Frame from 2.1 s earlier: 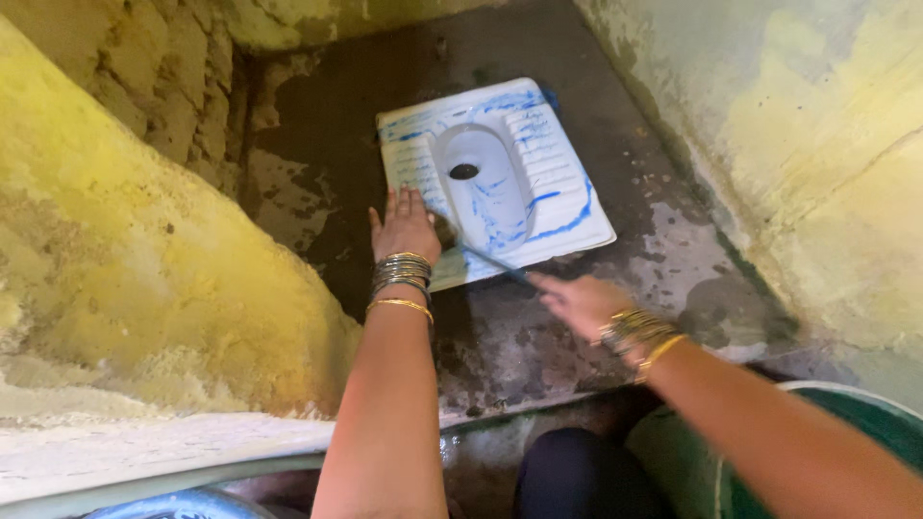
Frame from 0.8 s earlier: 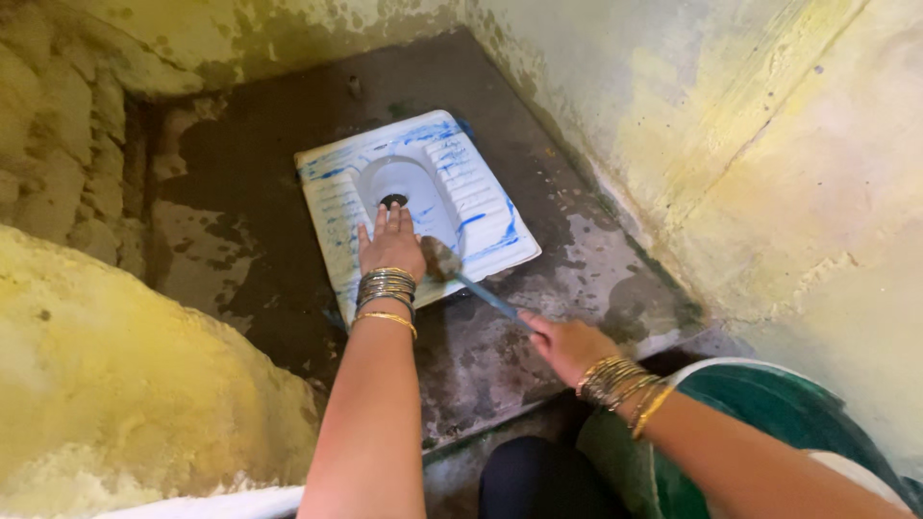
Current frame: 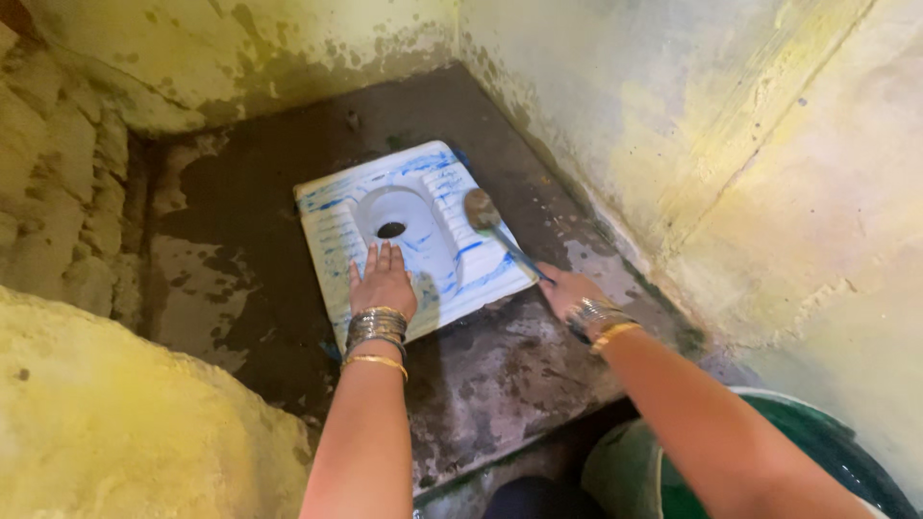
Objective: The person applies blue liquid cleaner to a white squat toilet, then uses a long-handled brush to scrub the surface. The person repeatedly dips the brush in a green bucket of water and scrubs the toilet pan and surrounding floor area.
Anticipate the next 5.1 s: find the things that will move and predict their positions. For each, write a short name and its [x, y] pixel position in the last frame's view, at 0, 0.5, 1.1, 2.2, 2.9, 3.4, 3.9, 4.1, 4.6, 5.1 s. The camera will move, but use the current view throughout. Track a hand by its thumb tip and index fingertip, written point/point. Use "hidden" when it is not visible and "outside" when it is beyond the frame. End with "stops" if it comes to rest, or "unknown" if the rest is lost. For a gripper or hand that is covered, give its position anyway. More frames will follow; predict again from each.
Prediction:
long-handled toilet brush: [513, 251] [520, 231] [511, 238] [531, 273] [557, 270] [578, 267] [591, 268] [556, 299] [581, 280] [564, 282]
left hand: [405, 272]/[394, 244] [396, 275]/[382, 247] [384, 273]/[369, 246] [412, 267]/[398, 239] [416, 261]/[402, 234] [412, 259]/[399, 232] [408, 259]/[395, 230] [414, 258]/[402, 229] [422, 261]/[410, 232] [423, 260]/[410, 231]
right hand: [545, 285]/[541, 268] [549, 269]/[544, 249] [553, 276]/[547, 255] [578, 319]/[568, 295] [612, 304]/[594, 283] [630, 295]/[614, 274] [633, 293]/[620, 273] [619, 326]/[603, 305] [619, 317]/[605, 297] [599, 312]/[588, 290]

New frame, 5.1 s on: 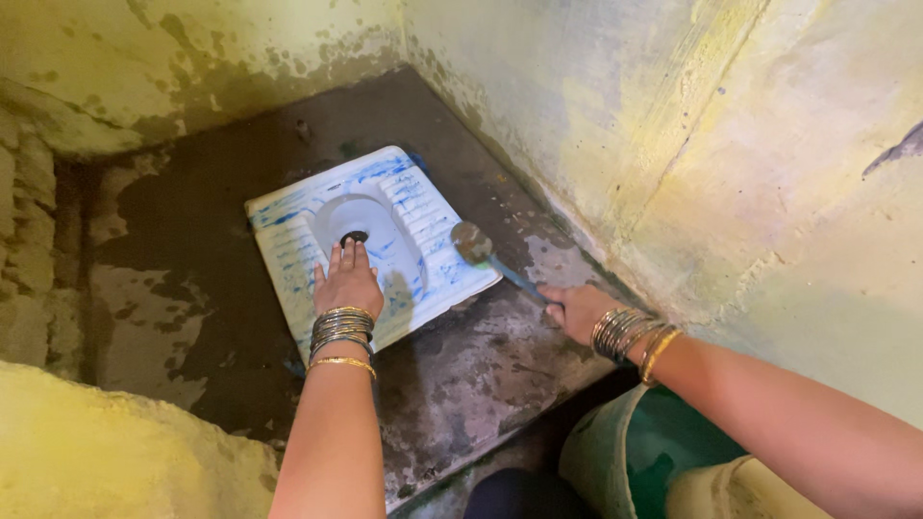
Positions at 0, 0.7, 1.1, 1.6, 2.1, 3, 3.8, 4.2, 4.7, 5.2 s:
long-handled toilet brush: [513, 277] [471, 257] [458, 215] [482, 208] [494, 224] [414, 199] [414, 212] [417, 216] [451, 259] [406, 197]
left hand: [370, 267]/[356, 240] [351, 273]/[336, 248] [344, 280]/[330, 254] [332, 282]/[316, 256] [334, 281]/[318, 258] [340, 281]/[328, 258] stops
right hand: [549, 303]/[538, 283] [516, 287]/[506, 266] [486, 240]/[483, 222] [509, 233]/[506, 217] [524, 254]/[521, 230] [436, 230]/[437, 210] [450, 246]/[445, 225] [457, 249]/[448, 226] [513, 301]/[497, 270] [438, 226]/[435, 206]

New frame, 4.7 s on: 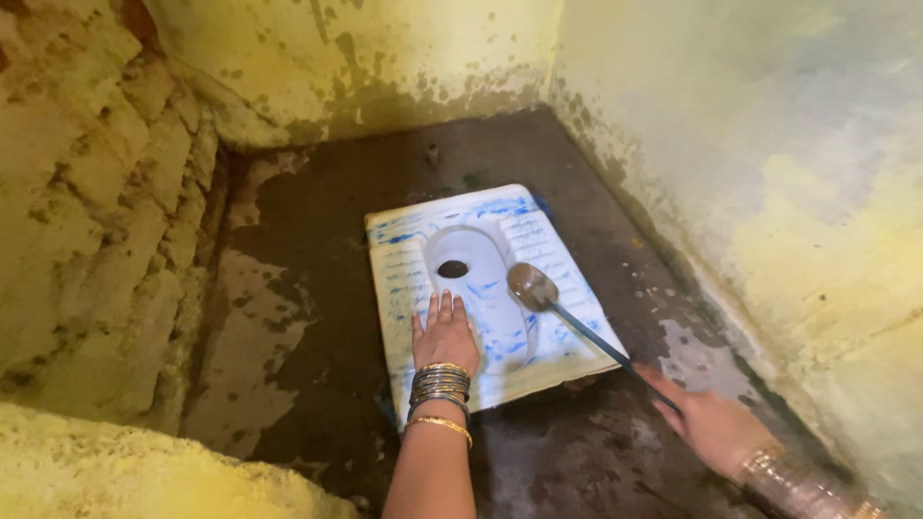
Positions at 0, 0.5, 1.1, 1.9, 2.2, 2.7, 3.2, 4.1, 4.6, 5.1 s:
long-handled toilet brush: [583, 330] [537, 251] [527, 254] [518, 238] [496, 248] [554, 240] [435, 246] [450, 271] [416, 283] [455, 276]
left hand: [465, 325]/[454, 297] [464, 326]/[452, 300] [459, 332]/[447, 304] [430, 329]/[418, 304] [427, 328]/[414, 303] [426, 324]/[406, 299] [422, 322]/[402, 299] [413, 313]/[388, 288] stops
right hand: [653, 398]/[637, 356] [566, 289]/[564, 266] [552, 291]/[552, 269] [541, 266]/[539, 257] [507, 268]/[505, 265] [552, 270]/[555, 262] [464, 275]/[458, 263] [460, 306]/[460, 288] [452, 311]/[451, 292] [471, 314]/[469, 296]

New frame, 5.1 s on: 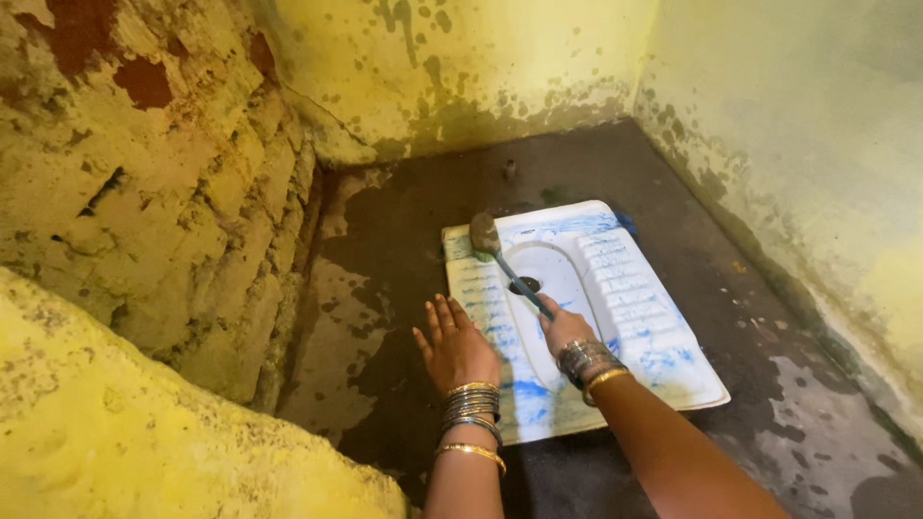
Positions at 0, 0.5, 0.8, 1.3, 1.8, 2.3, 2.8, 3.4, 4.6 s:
long-handled toilet brush: [516, 280] [479, 299] [493, 289] [503, 335] [489, 303] [515, 322] [496, 265] [491, 280] [596, 256]
left hand: [471, 325]/[444, 297] [471, 326]/[443, 301] [471, 329]/[442, 302] [482, 322]/[455, 297] [496, 326]/[467, 306] [483, 316]/[455, 297] [481, 330]/[453, 313] [485, 321]/[458, 308] [491, 324]/[465, 307]
right hand: [532, 321]/[531, 301] [514, 329]/[510, 308] [509, 328]/[510, 305] [541, 367]/[536, 342] [525, 334]/[517, 311] [545, 357]/[538, 331] [516, 296]/[512, 276] [524, 304]/[517, 287] [612, 293]/[610, 273]

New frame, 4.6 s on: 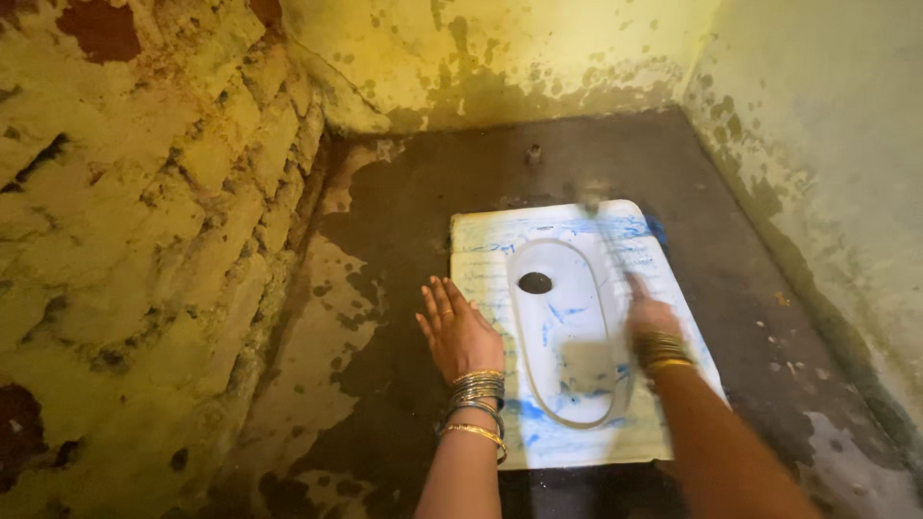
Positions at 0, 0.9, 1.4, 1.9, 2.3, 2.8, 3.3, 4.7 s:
long-handled toilet brush: [613, 251] [580, 248] [576, 248] [643, 269] [598, 236] [568, 232] [540, 231] [549, 299]
left hand: [473, 304]/[444, 279] [500, 304]/[473, 278] [510, 295]/[485, 271] [489, 290]/[461, 268] [488, 291]/[460, 270] [483, 293]/[457, 269] [483, 294]/[458, 269] [475, 296]/[446, 276]
right hand: [628, 297]/[628, 274] [608, 292]/[605, 269] [612, 296]/[609, 271] [688, 320]/[675, 292] [633, 252]/[637, 254] [600, 241]/[612, 240] [573, 241]/[583, 240] [569, 321]/[562, 321]

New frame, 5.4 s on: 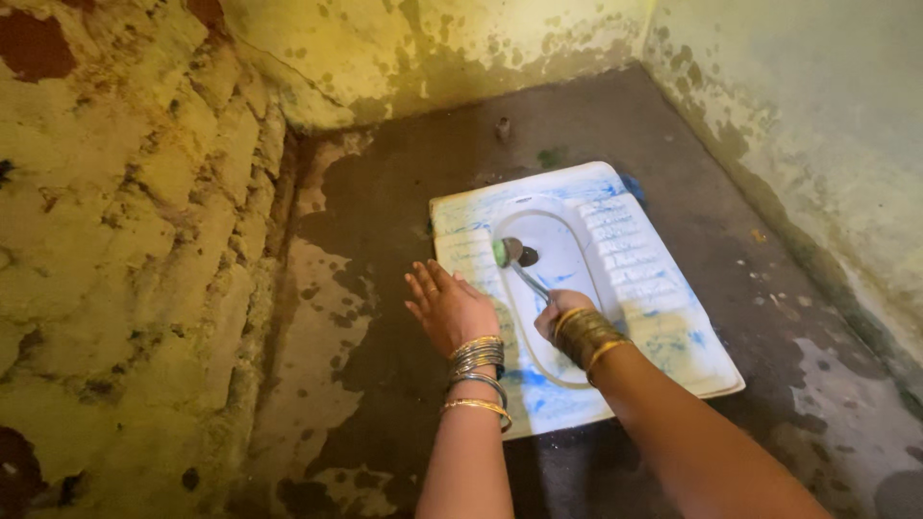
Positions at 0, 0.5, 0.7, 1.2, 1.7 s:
long-handled toilet brush: [534, 284] [539, 292] [527, 268] [551, 290] [583, 336]
left hand: [460, 278]/[428, 259] [458, 283]/[420, 253] [457, 278]/[419, 251] [473, 270]/[438, 243] [470, 260]/[436, 237]
right hand: [551, 292]/[558, 305] [571, 303]/[568, 317] [544, 272]/[541, 288] [587, 301]/[573, 306] [635, 363]/[622, 353]

